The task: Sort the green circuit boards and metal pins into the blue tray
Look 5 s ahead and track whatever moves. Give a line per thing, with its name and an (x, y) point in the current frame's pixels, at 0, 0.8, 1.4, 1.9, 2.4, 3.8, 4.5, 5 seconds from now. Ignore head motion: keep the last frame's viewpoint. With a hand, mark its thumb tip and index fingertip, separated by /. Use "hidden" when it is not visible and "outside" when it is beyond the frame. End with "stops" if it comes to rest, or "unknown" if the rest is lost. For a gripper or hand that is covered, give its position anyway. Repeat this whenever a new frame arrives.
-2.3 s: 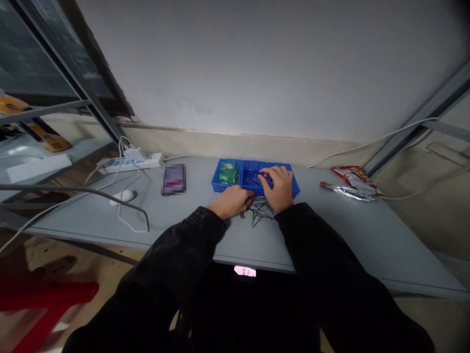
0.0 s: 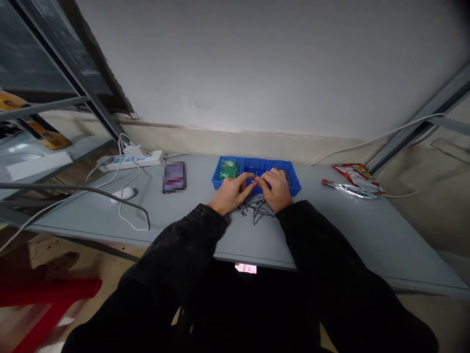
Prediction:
left hand: (255, 184)/(255, 179) (253, 181)/(252, 183) (253, 180)/(252, 184) (247, 176)/(246, 180) (256, 201)/(257, 203) (250, 179)/(249, 178) (252, 183)/(253, 187) (253, 184)/(253, 187)
right hand: (256, 178)/(260, 187) (255, 181)/(252, 182) (257, 177)/(255, 183) (261, 174)/(261, 179) (260, 173)/(260, 172) (258, 178)/(255, 181) (259, 177)/(256, 181) (257, 179)/(257, 186)

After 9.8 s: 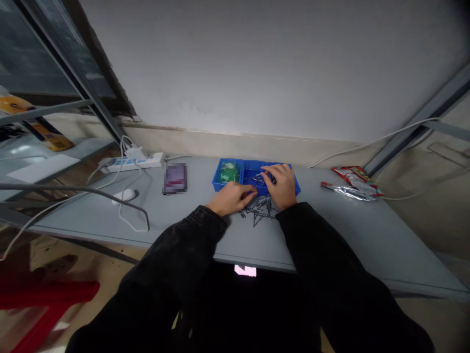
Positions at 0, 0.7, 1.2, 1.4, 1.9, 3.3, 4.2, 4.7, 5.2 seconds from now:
thin metal pin: hidden hidden hidden (254, 200) (255, 189) (253, 181) stops
left hand: (256, 194)/(256, 196) (257, 206)/(253, 202) (251, 204)/(252, 203) (253, 203)/(252, 202) (255, 194)/(254, 190) (251, 187)/(251, 190) stops
right hand: (263, 173)/(261, 171) (259, 176)/(258, 176) (258, 178)/(257, 178) (258, 178)/(257, 177) (256, 180)/(259, 189) (257, 182)/(254, 186) stops

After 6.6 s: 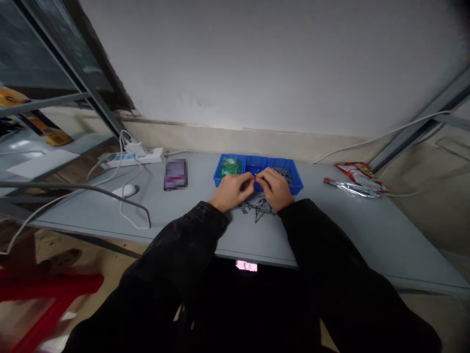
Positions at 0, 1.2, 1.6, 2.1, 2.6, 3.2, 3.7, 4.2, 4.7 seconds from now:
thin metal pin: (255, 177) (255, 177) (256, 176) (256, 176) (257, 175) (256, 176) (258, 175) (279, 165) hidden
left hand: (254, 183)/(252, 187) (253, 183)/(252, 186) (254, 181)/(253, 183) (253, 179)/(252, 182) (253, 179)/(252, 182) (253, 180)/(254, 182) (255, 180)/(256, 182) (255, 183)/(256, 184) (261, 202)/(258, 201)
right hand: (259, 178)/(256, 184) (259, 178)/(256, 184) (260, 176)/(258, 181) (261, 176)/(259, 180) (262, 174)/(260, 179) (259, 177)/(259, 181) (261, 174)/(261, 182) (281, 163)/(277, 164) (268, 171)/(262, 171)

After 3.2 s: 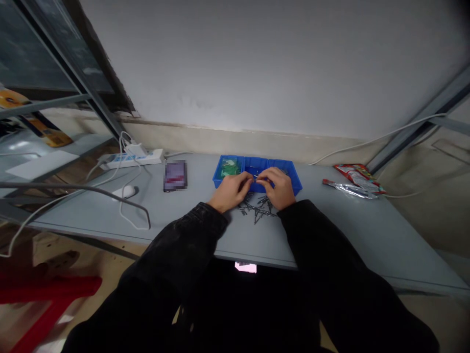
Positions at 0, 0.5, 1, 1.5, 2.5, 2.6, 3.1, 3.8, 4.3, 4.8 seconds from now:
thin metal pin: (256, 177) (257, 177) (278, 167) hidden hidden hidden hidden hidden hidden hidden
thin metal pin: hidden hidden hidden hidden (255, 198) (256, 197) (257, 179) stops
left hand: (252, 181)/(253, 183) (254, 181)/(255, 183) (255, 184)/(255, 185) (260, 203)/(257, 202) (255, 198)/(254, 200) (255, 197)/(255, 198) (255, 184)/(255, 183) (256, 185)/(257, 181) (255, 187)/(258, 183) (254, 185)/(255, 184)
right hand: (259, 179)/(258, 183) (260, 175)/(260, 184) (280, 165)/(276, 166) (267, 172)/(262, 173) (262, 175)/(258, 177) (262, 176)/(258, 177) (259, 178)/(261, 185) (260, 178)/(262, 187) (255, 181)/(262, 189) (256, 182)/(255, 184)

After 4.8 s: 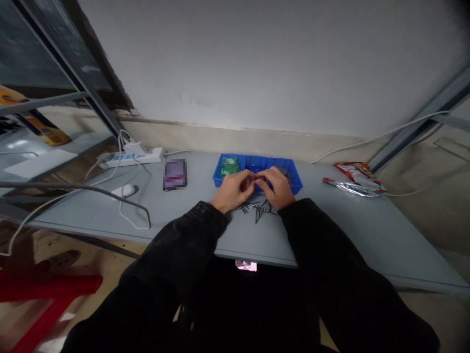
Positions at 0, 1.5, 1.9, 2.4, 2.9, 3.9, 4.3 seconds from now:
left hand: (254, 184)/(255, 182) (254, 177)/(252, 183) (254, 177)/(253, 181) (253, 177)/(252, 179) (253, 178)/(254, 180) (251, 174)/(251, 177) (261, 201)/(259, 202)
right hand: (256, 180)/(255, 182) (257, 178)/(256, 181) (258, 178)/(255, 181) (263, 174)/(262, 178) (263, 176)/(267, 183) (264, 172)/(262, 176) (267, 170)/(266, 169)

